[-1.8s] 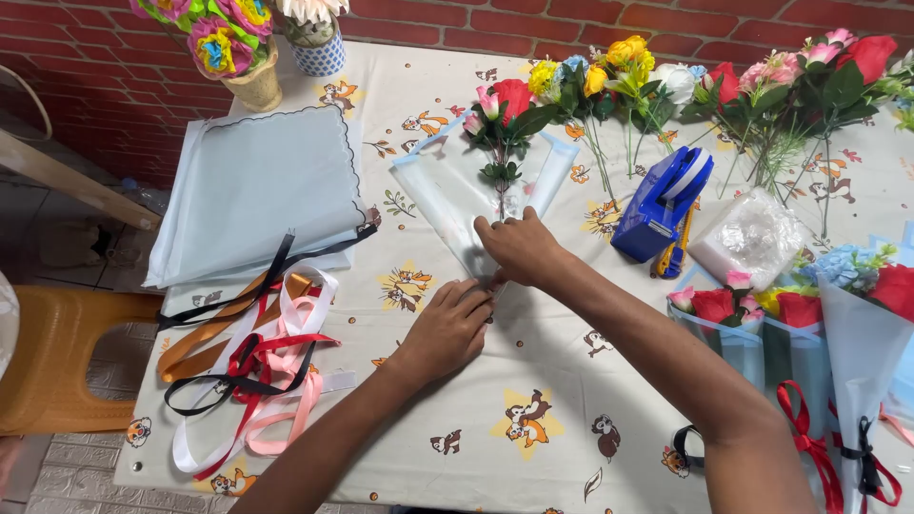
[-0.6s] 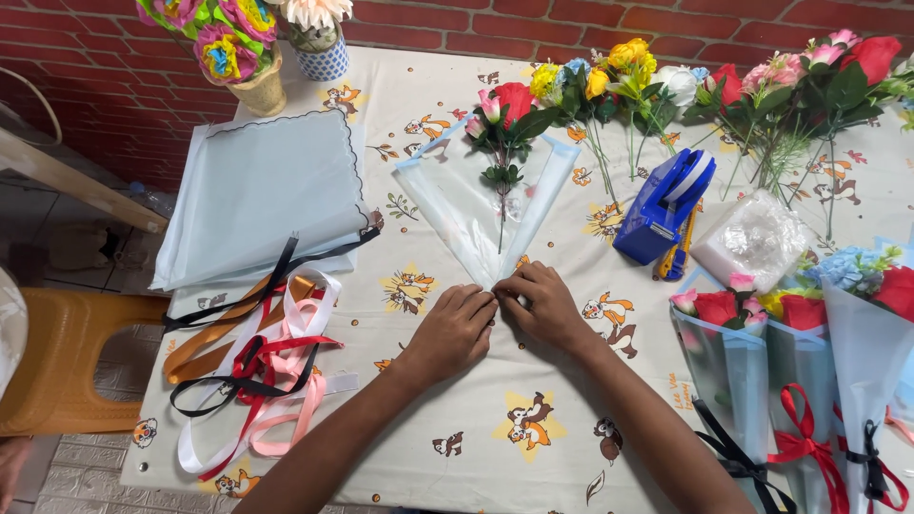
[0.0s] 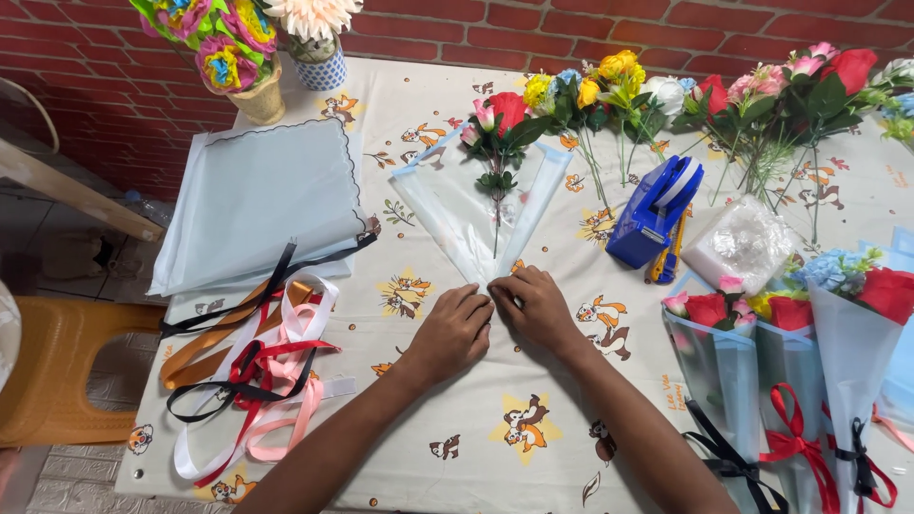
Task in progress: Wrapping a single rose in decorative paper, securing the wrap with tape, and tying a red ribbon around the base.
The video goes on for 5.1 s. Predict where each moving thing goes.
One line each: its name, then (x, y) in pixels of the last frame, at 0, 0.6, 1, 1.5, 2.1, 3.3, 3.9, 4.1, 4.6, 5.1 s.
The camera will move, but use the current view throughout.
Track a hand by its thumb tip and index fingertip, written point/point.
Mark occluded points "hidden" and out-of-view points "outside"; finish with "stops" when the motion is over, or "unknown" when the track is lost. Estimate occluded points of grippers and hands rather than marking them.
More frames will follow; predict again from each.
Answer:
left hand: (490, 327)/(492, 307) (495, 327)/(494, 308) (495, 330)/(495, 309) (487, 320)/(492, 299) (476, 271)/(465, 247) (434, 212)/(416, 183) stops
right hand: (495, 292)/(492, 287) (499, 296)/(496, 294) (500, 297)/(498, 293) (501, 295)/(501, 292) (491, 314)/(501, 316) (493, 311)/(491, 310) (674, 229)/(681, 224) (670, 239)/(685, 228) (665, 236)/(692, 220) (666, 225)/(695, 222)

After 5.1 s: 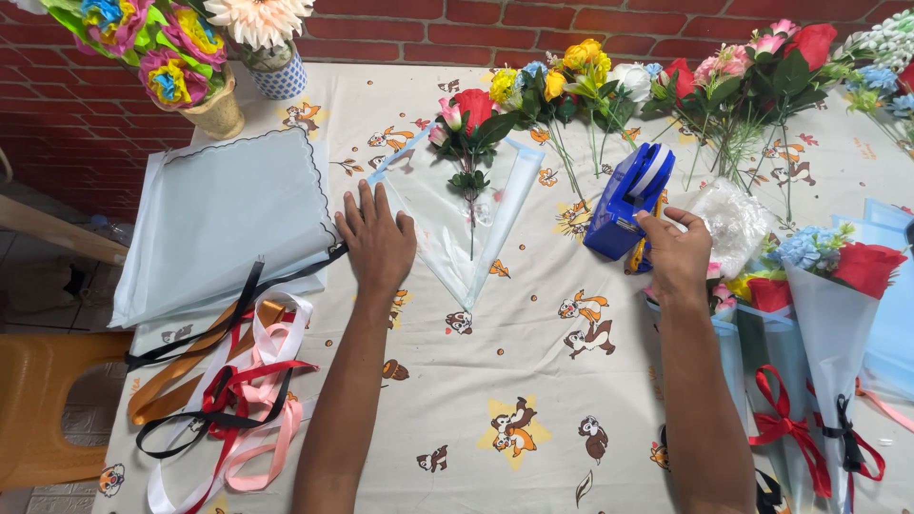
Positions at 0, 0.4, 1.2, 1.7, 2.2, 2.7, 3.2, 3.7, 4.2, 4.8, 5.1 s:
right hand: (637, 214)/(665, 208) (627, 228)/(656, 221) (629, 248)/(649, 232) (525, 260)/(523, 212) (418, 188)/(373, 159) (406, 185)/(353, 164) (393, 188)/(354, 168) (396, 191)/(392, 145) (387, 190)/(399, 140) (396, 193)/(401, 144) (419, 174)/(406, 154)

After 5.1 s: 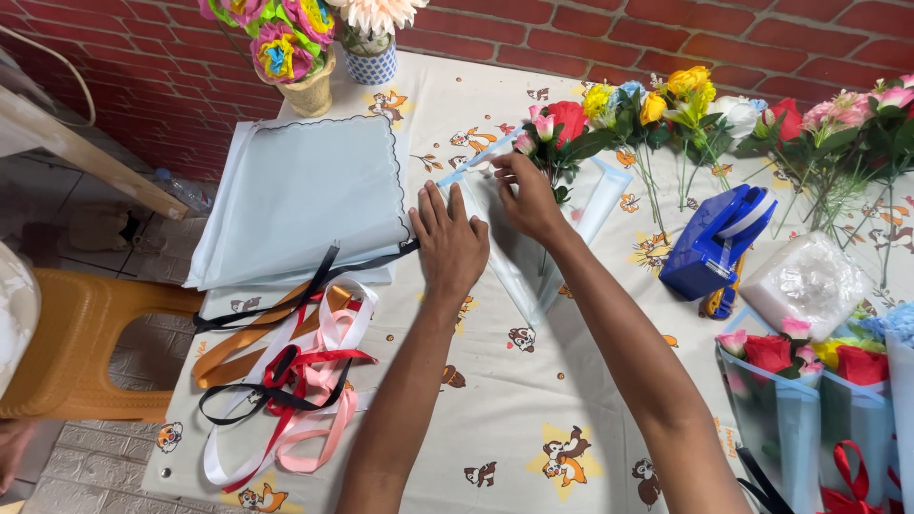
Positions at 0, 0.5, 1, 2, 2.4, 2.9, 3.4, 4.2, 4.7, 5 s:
red rose bouquet in light blue wrapping paper: (543, 208) (544, 211) (547, 210) (540, 207) (536, 203) (533, 204) (528, 203) (524, 199) (521, 198) (516, 197)
left hand: (475, 222)/(454, 187) (475, 213)/(452, 183) (483, 214)/(457, 180) (498, 213)/(487, 188) (559, 284)/(546, 269) (543, 275)/(537, 262) (543, 280)/(538, 269) (536, 304)/(530, 283) (520, 327)/(526, 327) (514, 329)/(527, 333)
right hand: (502, 183)/(493, 162) (644, 212)/(644, 205) (613, 222)/(630, 204) (582, 230)/(595, 200) (583, 229)/(583, 199) (601, 216)/(600, 195) (600, 147)/(584, 136) (566, 145)/(566, 141) (567, 138)/(570, 140) (544, 136)/(552, 137)

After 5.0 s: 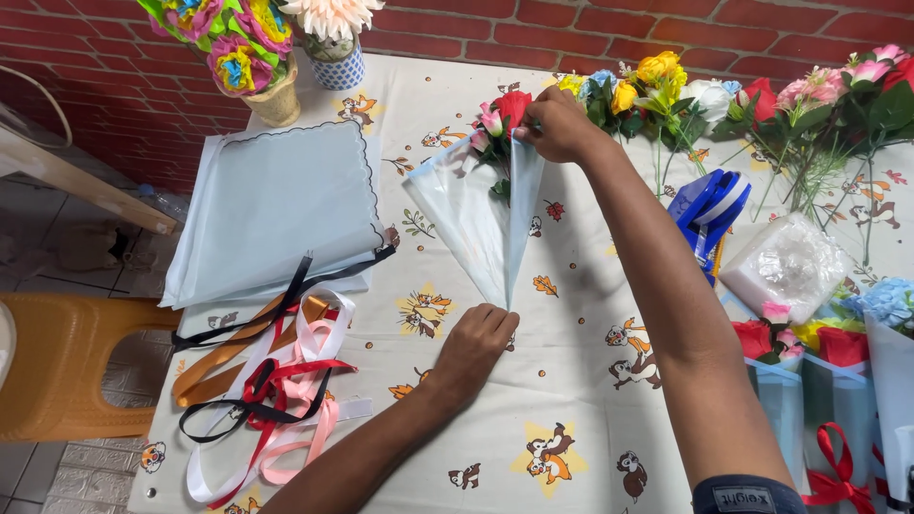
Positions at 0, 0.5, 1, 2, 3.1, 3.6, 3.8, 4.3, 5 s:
red rose bouquet in light blue wrapping paper: (490, 197) (488, 198) (488, 195) (497, 190) (501, 203) (501, 199) (502, 198) (498, 198) (509, 195)
left hand: (495, 331)/(506, 336) (476, 341)/(510, 303) (516, 329)/(508, 302) (516, 325)/(511, 302) (506, 322)/(490, 297) (502, 318)/(489, 282) (499, 316)/(491, 280) (495, 306)/(465, 269) (502, 312)/(487, 275)
right hand: (515, 133)/(525, 133) (505, 138)/(519, 131) (559, 120)/(554, 119) (552, 129)/(556, 124) (512, 265)/(525, 239) (501, 265)/(521, 238) (498, 265)/(520, 237) (498, 269)/(514, 239) (502, 272)/(514, 240)

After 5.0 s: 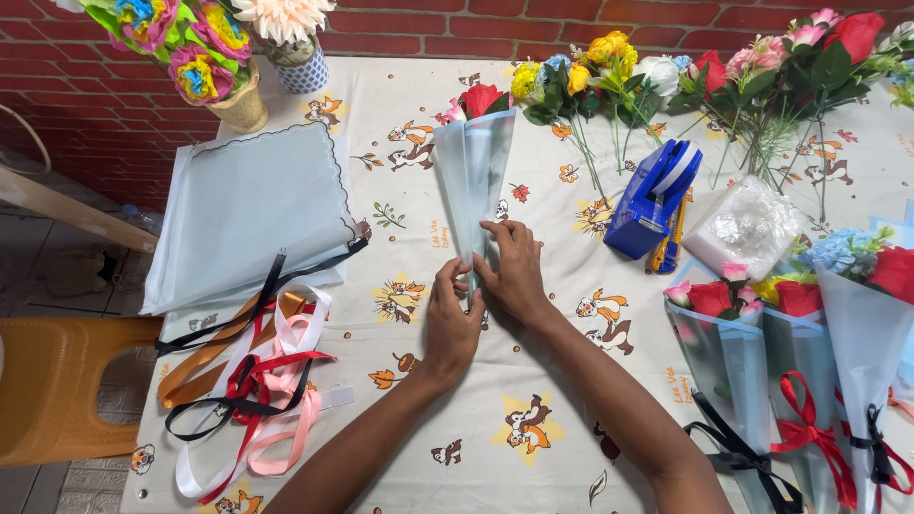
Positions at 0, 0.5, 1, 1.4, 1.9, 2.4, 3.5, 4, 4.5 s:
red rose bouquet in light blue wrapping paper: (473, 181) (481, 181) (484, 181) (485, 181) (486, 179) (488, 181) (491, 188) stops
left hand: (474, 294)/(457, 259) (478, 298)/(485, 265) (485, 316)/(495, 271) (485, 301)/(466, 281) (493, 303)/(469, 274) (498, 295)/(489, 293) (505, 296)/(502, 304) (492, 277)/(495, 283) (488, 267)/(492, 274)
right hand: (474, 257)/(483, 225) (491, 253)/(488, 230) (486, 241)/(492, 228) (489, 245)/(502, 219) (497, 239)/(517, 213) (500, 237)/(516, 214) (492, 239)/(485, 225) stops

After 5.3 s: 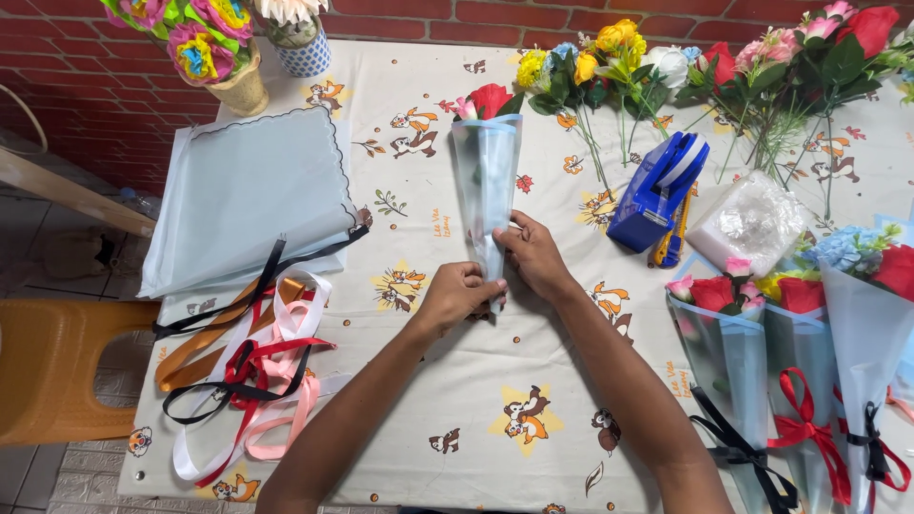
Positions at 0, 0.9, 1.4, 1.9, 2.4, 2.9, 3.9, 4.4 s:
red rose bouquet in light blue wrapping paper: (487, 180) (488, 178) (485, 143) (469, 138) (472, 137) (473, 136) (460, 146) (447, 147)
left hand: (507, 284)/(499, 285) (506, 312)/(501, 312) (446, 168)/(436, 149) (458, 158)/(426, 145) (463, 166)/(437, 157) (457, 164)/(439, 154) (454, 160)/(451, 160) (448, 158)/(440, 167)
right hand: (498, 234)/(494, 215) (489, 235)/(491, 202) (524, 231)/(513, 190) (547, 228)/(525, 188) (555, 221)/(532, 178) (557, 222)/(535, 179) (558, 230)/(531, 190) (541, 229)/(522, 200)

